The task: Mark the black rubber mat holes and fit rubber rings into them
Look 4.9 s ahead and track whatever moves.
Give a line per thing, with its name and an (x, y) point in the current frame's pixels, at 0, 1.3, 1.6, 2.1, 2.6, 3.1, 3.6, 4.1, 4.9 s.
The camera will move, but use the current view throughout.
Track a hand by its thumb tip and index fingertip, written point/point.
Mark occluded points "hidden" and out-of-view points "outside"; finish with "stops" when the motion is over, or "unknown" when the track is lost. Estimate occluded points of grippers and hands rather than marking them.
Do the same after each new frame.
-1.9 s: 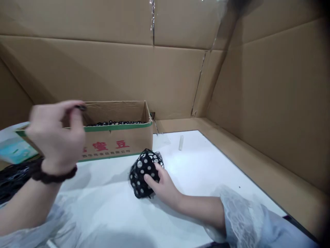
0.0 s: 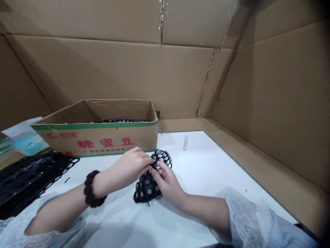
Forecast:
black perforated rubber mat: (150, 179) (163, 165) (156, 170) (156, 168) (160, 168) (156, 168) (157, 169) (155, 170) (160, 166)
left hand: (154, 165)/(154, 166) (153, 170)/(154, 167) (150, 160)/(144, 168) (110, 116)/(111, 106) (152, 170)/(150, 167) (143, 144)/(145, 147) (148, 156)/(148, 152) (110, 116)/(111, 107) (148, 162)/(149, 163)
right hand: (153, 170)/(154, 172) (157, 165)/(154, 167) (155, 168)/(151, 170) (155, 169)/(151, 167) (151, 168)/(151, 171) (152, 170)/(150, 169) (155, 168)/(150, 163) (152, 170)/(149, 172) (152, 168)/(151, 166)

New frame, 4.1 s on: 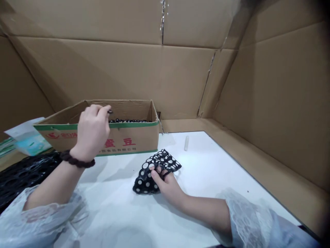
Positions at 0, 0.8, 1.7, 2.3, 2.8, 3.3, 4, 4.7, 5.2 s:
black perforated rubber mat: (156, 171) (161, 167) (156, 170) (162, 160) (158, 164) (165, 160) (165, 161) (165, 162) (164, 164)
left hand: (111, 117)/(112, 109) (149, 163)/(150, 164) (114, 119)/(115, 113) (156, 160)/(156, 156) (115, 114)/(115, 101) (153, 160)/(151, 161) (151, 158)/(154, 162) (141, 159)/(149, 165) (151, 161)/(152, 160)
right hand: (153, 171)/(149, 173) (153, 169)/(151, 167) (155, 169)/(154, 170) (159, 157)/(159, 157) (156, 162)/(154, 163) (156, 160)/(159, 157) (154, 164)/(155, 161) stops

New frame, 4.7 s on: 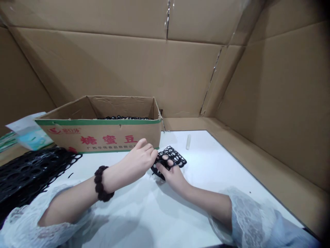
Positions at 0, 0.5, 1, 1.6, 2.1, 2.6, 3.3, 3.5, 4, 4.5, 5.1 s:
black perforated rubber mat: (168, 161) (166, 162) (167, 162) (167, 163) (166, 164) (167, 163) (165, 163) (165, 163) (164, 163) (165, 165) (160, 162)
left hand: (144, 156)/(151, 162) (153, 158)/(155, 158) (154, 160)/(151, 163) (152, 164)/(154, 164) (152, 168)/(153, 169) (152, 168)/(154, 166) (151, 161)/(155, 160) (151, 162)/(150, 163) (153, 159)/(150, 159) (156, 167)/(151, 165) (133, 132)/(133, 128)
right hand: (157, 163)/(158, 161) (159, 161)/(159, 161) (157, 163)/(158, 161) (155, 166)/(154, 164) (154, 169)/(158, 170) (155, 167)/(157, 168) (156, 165)/(156, 163) (157, 164)/(157, 164) (157, 162)/(155, 160) (156, 164)/(154, 169) (153, 170)/(156, 165)

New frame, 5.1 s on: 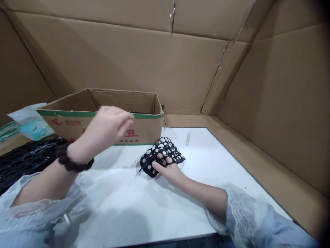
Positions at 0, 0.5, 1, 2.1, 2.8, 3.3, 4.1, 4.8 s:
black perforated rubber mat: (160, 156) (162, 156) (163, 159) (158, 160) (163, 157) (160, 158) (162, 156) (154, 162)
left hand: (135, 124)/(135, 121) (153, 159)/(152, 158) (147, 155)/(147, 160) (110, 100)/(104, 86) (153, 162)/(155, 164) (109, 103)/(113, 94) (150, 168)/(156, 157) (137, 158)/(140, 155)
right hand: (153, 163)/(156, 159) (154, 161)/(155, 159) (154, 160)/(156, 162) (150, 171)/(153, 163) (156, 160)/(161, 158) (151, 166)/(154, 162) (154, 164)/(155, 170) (154, 165)/(157, 170)

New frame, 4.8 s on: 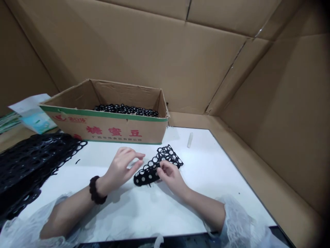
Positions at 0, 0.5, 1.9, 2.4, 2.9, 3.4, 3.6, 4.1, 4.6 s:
left hand: (141, 161)/(144, 158) (118, 122)/(121, 117) (150, 164)/(153, 163) (152, 168)/(152, 167) (155, 168)/(153, 170) (151, 166)/(153, 161) (153, 168)/(157, 166) (155, 169)/(156, 166) (156, 171)/(157, 169)
right hand: (157, 169)/(160, 174) (156, 170)/(160, 174) (156, 170)/(157, 175) (161, 164)/(163, 166) (156, 170)/(156, 167) (159, 167)/(160, 169) (158, 167)/(159, 168) (157, 169)/(159, 170) (156, 170)/(161, 172)

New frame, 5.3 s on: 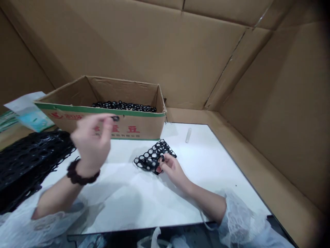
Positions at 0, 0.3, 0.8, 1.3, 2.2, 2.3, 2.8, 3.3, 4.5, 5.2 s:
black perforated rubber mat: (154, 156) (154, 157) (159, 154) (157, 157) (163, 160) (164, 160) (160, 155) (160, 157) (161, 153) (160, 145)
small black rubber ring: hidden hidden hidden hidden (139, 135) (142, 137) (149, 145) (148, 148) (143, 142) hidden
left hand: (110, 121)/(113, 117) (121, 104)/(121, 98) (152, 164)/(154, 164) (149, 155)/(148, 160) (136, 138)/(137, 137) (139, 140)/(140, 139) (146, 147)/(146, 147) (146, 150)/(145, 150) (140, 146)/(143, 144) (146, 137)/(149, 135)
right hand: (158, 163)/(162, 164) (158, 160)/(163, 162) (156, 161)/(160, 162) (156, 164)/(163, 167) (173, 163)/(175, 165) (173, 161)/(176, 163) (168, 149)/(167, 148) (167, 149)/(165, 149) (168, 145)/(166, 146) (165, 135)/(162, 132)

